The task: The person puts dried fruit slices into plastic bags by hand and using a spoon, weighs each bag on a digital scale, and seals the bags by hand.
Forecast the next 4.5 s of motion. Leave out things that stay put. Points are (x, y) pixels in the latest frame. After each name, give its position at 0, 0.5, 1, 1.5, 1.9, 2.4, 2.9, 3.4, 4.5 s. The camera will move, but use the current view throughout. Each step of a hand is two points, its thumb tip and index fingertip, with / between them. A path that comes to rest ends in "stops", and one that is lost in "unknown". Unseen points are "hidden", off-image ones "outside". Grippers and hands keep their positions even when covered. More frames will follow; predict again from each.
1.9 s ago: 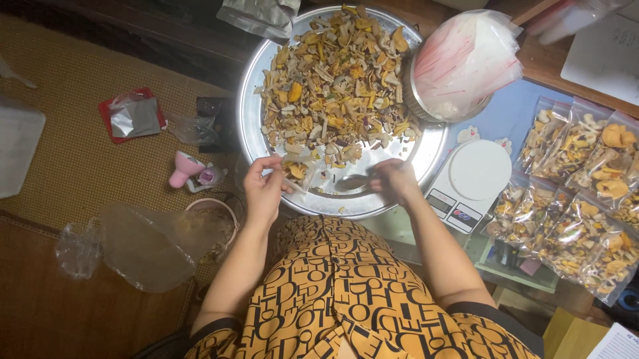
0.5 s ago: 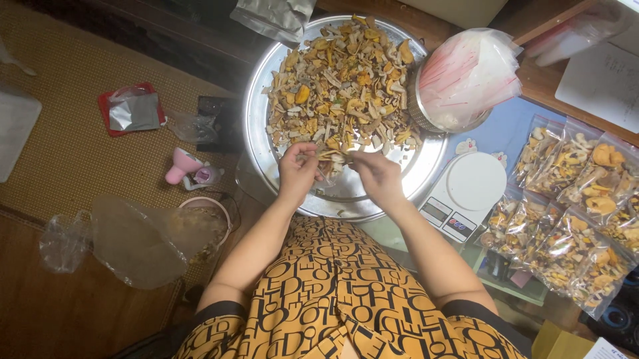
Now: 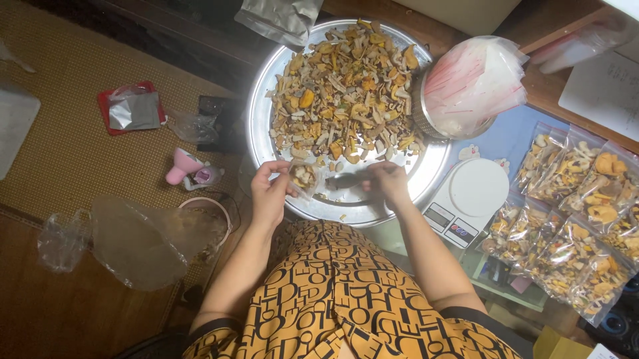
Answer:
small clear zip bag of dried fruit: (304, 178) (299, 177) (309, 175) (322, 176) (287, 177) (311, 168) (341, 194) (462, 204) (455, 193)
metal spoon: (351, 179) (365, 138) (377, 136) (331, 162) (346, 163) stops
left hand: (288, 174)/(288, 163) (284, 178)/(283, 165) (295, 173)/(296, 162) (306, 169)/(308, 159) (272, 172)/(269, 156) (308, 160)/(306, 143) (334, 198)/(349, 167) (340, 184)/(340, 167) (339, 190)/(341, 174)
right hand: (373, 167)/(368, 165) (368, 131)/(367, 127) (385, 127)/(386, 122) (338, 167)/(331, 158) (363, 171)/(361, 160) (372, 179)/(384, 166) (359, 210)/(352, 201) (481, 223)/(483, 212) (451, 241)/(454, 240)

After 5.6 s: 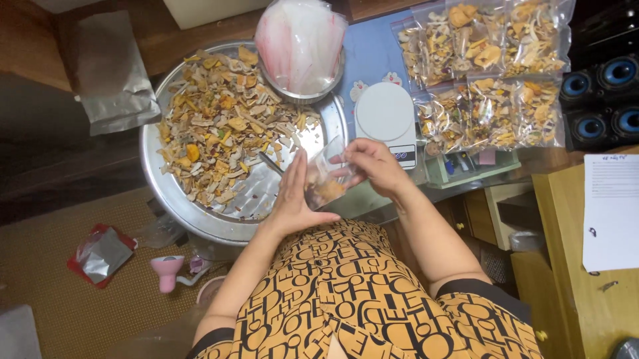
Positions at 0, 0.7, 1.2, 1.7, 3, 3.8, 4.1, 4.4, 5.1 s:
small clear zip bag of dried fruit: (326, 182) (286, 198) (288, 205) (294, 189) (388, 107) (343, 146) (310, 209) (310, 211) (303, 206)
left hand: (334, 212)/(300, 147) (277, 190)/(284, 188) (282, 199)/(285, 196) (306, 202)/(263, 171) (291, 200)/(273, 178) (296, 195)/(279, 169) (301, 203)/(305, 181) (297, 196)/(306, 192) (301, 199)/(301, 197)
right hand: (348, 151)/(345, 153) (327, 154)/(320, 155) (326, 160)/(321, 159) (328, 173)/(318, 166) (432, 150)/(429, 149) (361, 156)/(357, 156) (337, 192)/(329, 183) (332, 195)/(330, 180) (313, 200)/(313, 189)

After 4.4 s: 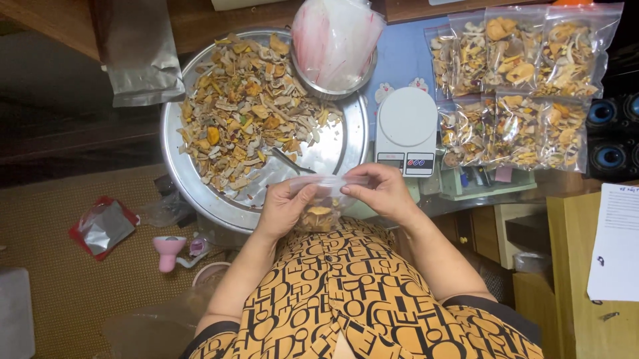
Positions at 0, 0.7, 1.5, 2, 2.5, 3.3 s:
small clear zip bag of dried fruit: (321, 204) (316, 199) (311, 198) (308, 197) (305, 181) (313, 180)
left hand: (313, 187)/(322, 184) (317, 191)/(317, 189) (310, 190)/(311, 181) (268, 160)/(285, 163) (306, 185)/(301, 181) (310, 189)/(306, 175)
right hand: (347, 191)/(347, 177) (329, 193)/(330, 182) (330, 191)/(331, 190) (326, 186)/(322, 183) (319, 182)/(328, 164) (333, 205)/(334, 184)

